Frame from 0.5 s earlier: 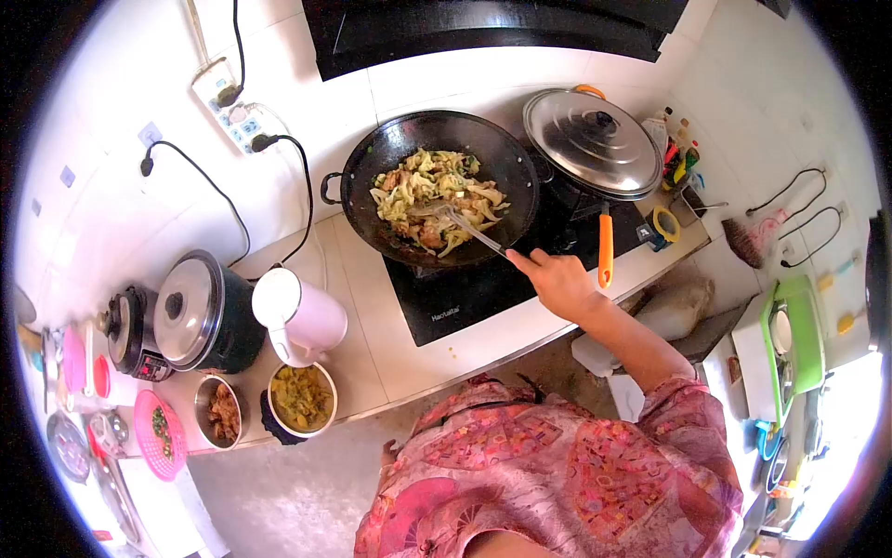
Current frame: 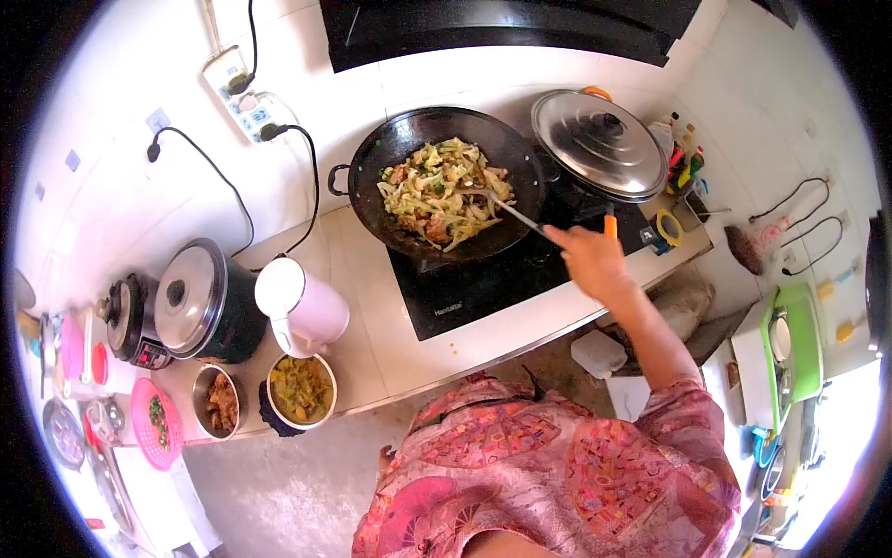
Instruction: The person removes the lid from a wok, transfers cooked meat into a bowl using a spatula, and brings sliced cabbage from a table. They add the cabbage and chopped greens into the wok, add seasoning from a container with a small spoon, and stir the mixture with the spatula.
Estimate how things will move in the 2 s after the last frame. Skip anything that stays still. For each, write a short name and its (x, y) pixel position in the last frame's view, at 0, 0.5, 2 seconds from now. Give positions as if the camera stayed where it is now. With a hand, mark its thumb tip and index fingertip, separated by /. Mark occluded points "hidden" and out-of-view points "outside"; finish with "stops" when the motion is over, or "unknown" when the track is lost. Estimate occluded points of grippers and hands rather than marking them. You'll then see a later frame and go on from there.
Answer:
metal spatula: (510, 209) (513, 202) (460, 203)
right hand: (567, 254)/(545, 230) (573, 244)/(556, 215) (526, 235)/(498, 212)

